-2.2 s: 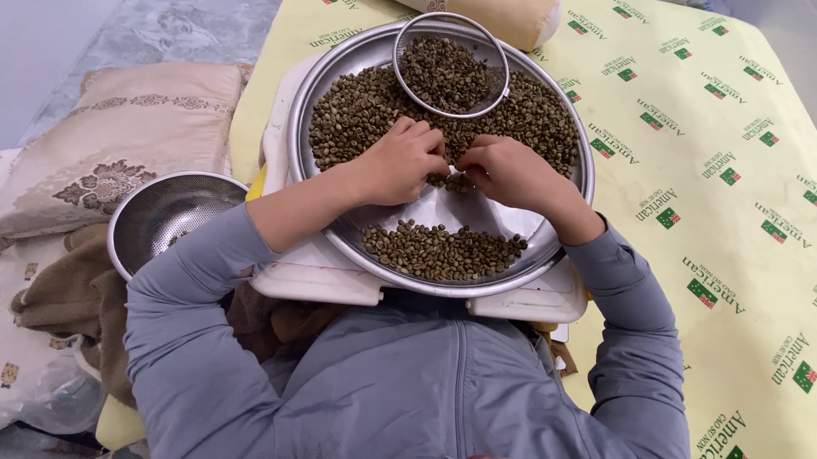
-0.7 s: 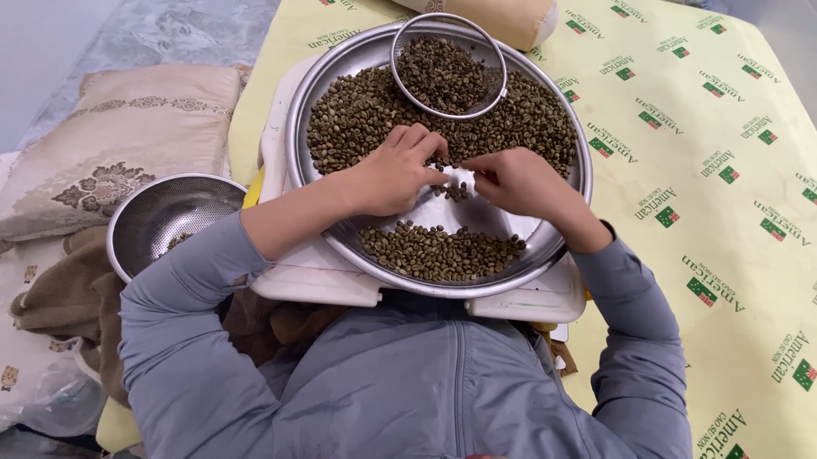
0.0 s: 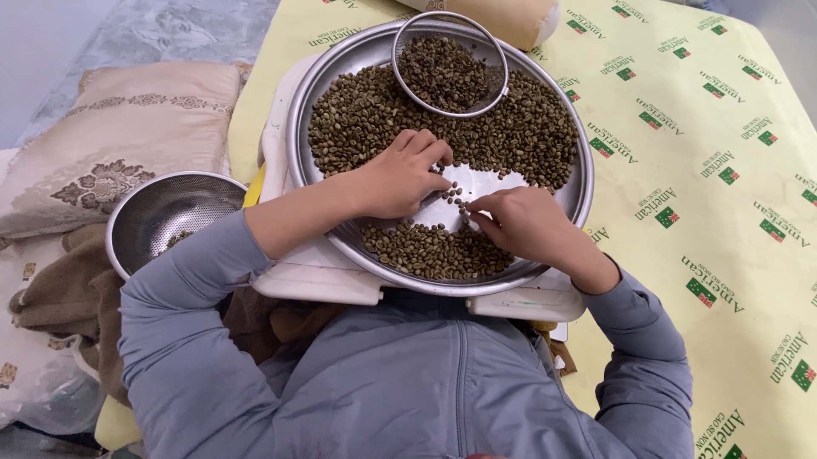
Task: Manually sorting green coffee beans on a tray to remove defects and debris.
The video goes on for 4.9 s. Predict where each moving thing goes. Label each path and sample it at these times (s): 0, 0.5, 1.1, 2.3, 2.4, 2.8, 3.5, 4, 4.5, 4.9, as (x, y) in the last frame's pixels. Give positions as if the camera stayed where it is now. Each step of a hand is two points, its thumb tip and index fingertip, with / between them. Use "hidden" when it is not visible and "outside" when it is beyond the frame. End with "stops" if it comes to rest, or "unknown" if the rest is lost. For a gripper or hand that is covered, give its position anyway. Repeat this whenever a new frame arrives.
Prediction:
left hand: (430, 180)/(442, 188) (432, 187)/(451, 203) (435, 185)/(445, 192) (442, 155)/(439, 158) (424, 130)/(430, 137) (425, 151)/(428, 160) (413, 183)/(415, 184) (423, 184)/(425, 181) (426, 160)/(424, 165) (421, 184)/(423, 184)
right hand: (481, 214)/(474, 209) (483, 188)/(473, 194) (472, 192)/(462, 183) (464, 169)/(456, 164) (463, 165)/(453, 161) (459, 184)/(445, 178) (463, 183)/(445, 173) (461, 184)/(448, 180) (462, 183)/(445, 176) (461, 187)/(445, 182)

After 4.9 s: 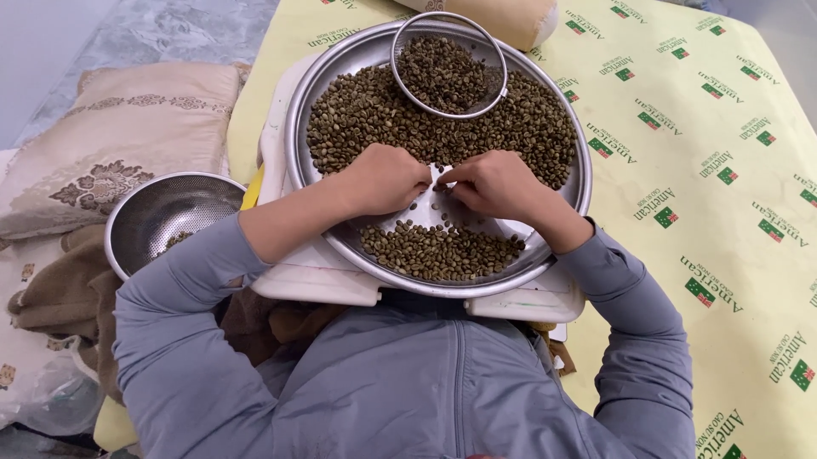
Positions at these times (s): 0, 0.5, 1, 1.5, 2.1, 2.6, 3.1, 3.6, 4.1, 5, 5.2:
left hand: (420, 184)/(421, 184) (439, 150)/(436, 161) (432, 157)/(431, 168) (430, 196)/(442, 195) (440, 174)/(438, 168) (419, 152)/(423, 164) (412, 153)/(409, 168) (410, 162)/(412, 170) (411, 164)/(407, 168) (422, 125)/(415, 144) (410, 126)/(418, 134)
right hand: (460, 187)/(444, 182) (457, 192)/(445, 185) (447, 187)/(446, 179) (502, 120)/(497, 127) (487, 135)/(477, 136) (466, 165)/(444, 156) (458, 177)/(430, 161) (458, 178)/(446, 178) (435, 176)/(433, 167) (446, 139)/(441, 138) (431, 124)/(426, 122)

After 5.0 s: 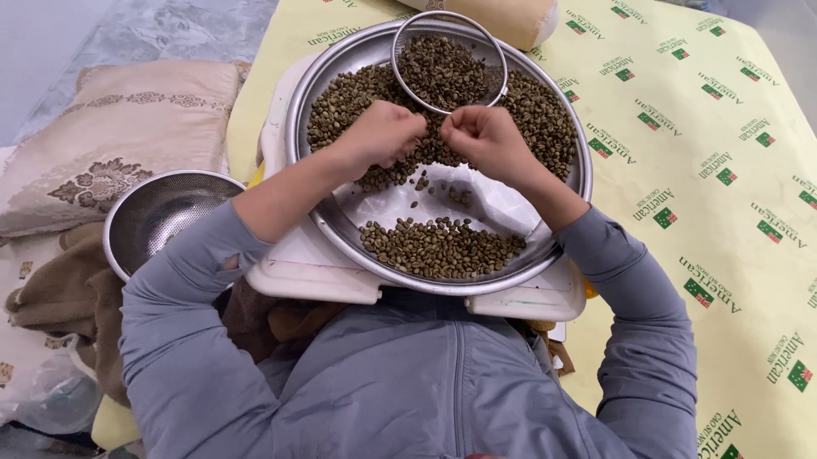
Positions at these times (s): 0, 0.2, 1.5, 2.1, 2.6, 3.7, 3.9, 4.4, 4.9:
left hand: (421, 124)/(414, 143) (409, 125)/(417, 132) (408, 179)/(409, 178) (410, 149)/(403, 155) (395, 145)/(409, 147) (404, 167)/(408, 168) (402, 172)/(403, 173) (403, 185)/(400, 177) (403, 185)/(397, 176)
right hand: (445, 137)/(440, 136) (430, 123)/(425, 121) (433, 175)/(426, 167) (428, 174)/(432, 165) (433, 135)/(433, 129) (438, 169)/(432, 164) (434, 179)/(429, 172) (435, 179)/(427, 172) (424, 176)/(430, 168)

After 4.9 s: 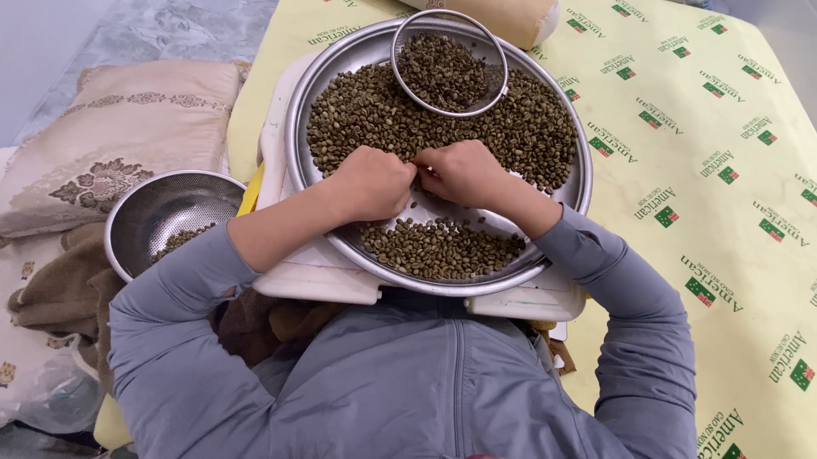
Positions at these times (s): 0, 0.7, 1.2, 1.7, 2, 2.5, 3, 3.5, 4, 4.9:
left hand: (403, 184)/(398, 176) (408, 183)/(416, 183) (403, 180)/(414, 173) (416, 184)/(414, 182) (420, 163)/(419, 171) (413, 148)/(415, 163) (404, 163)/(412, 166) (411, 170)/(414, 170) (428, 143)/(429, 153) (423, 150)/(406, 173)
right hand: (425, 175)/(431, 168) (468, 120)/(464, 128) (450, 168)/(441, 161) (443, 172)/(448, 168) (466, 136)/(468, 140) (454, 167)/(440, 161) (441, 179)/(439, 172) (473, 117)/(486, 129) (457, 140)/(448, 141) (453, 165)/(446, 156)

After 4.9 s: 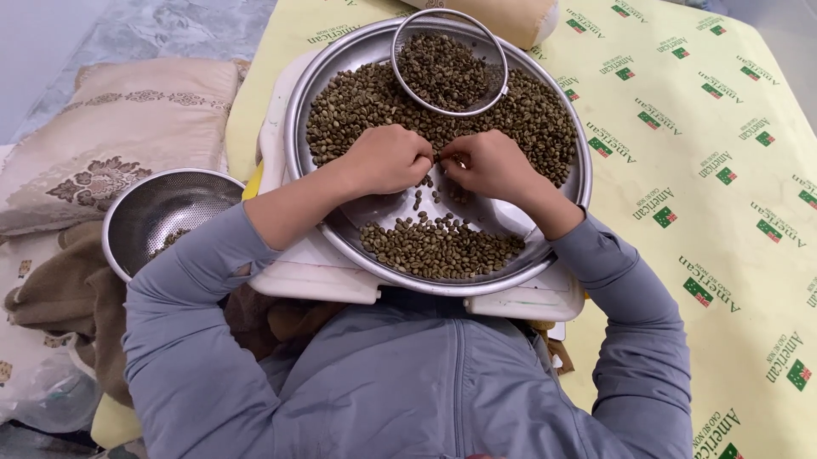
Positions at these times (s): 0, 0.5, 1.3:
left hand: (421, 150)/(405, 173) (415, 148)/(398, 169) (417, 159)/(420, 165)
right hand: (452, 165)/(445, 156) (440, 163)/(439, 156) (477, 120)/(469, 122)

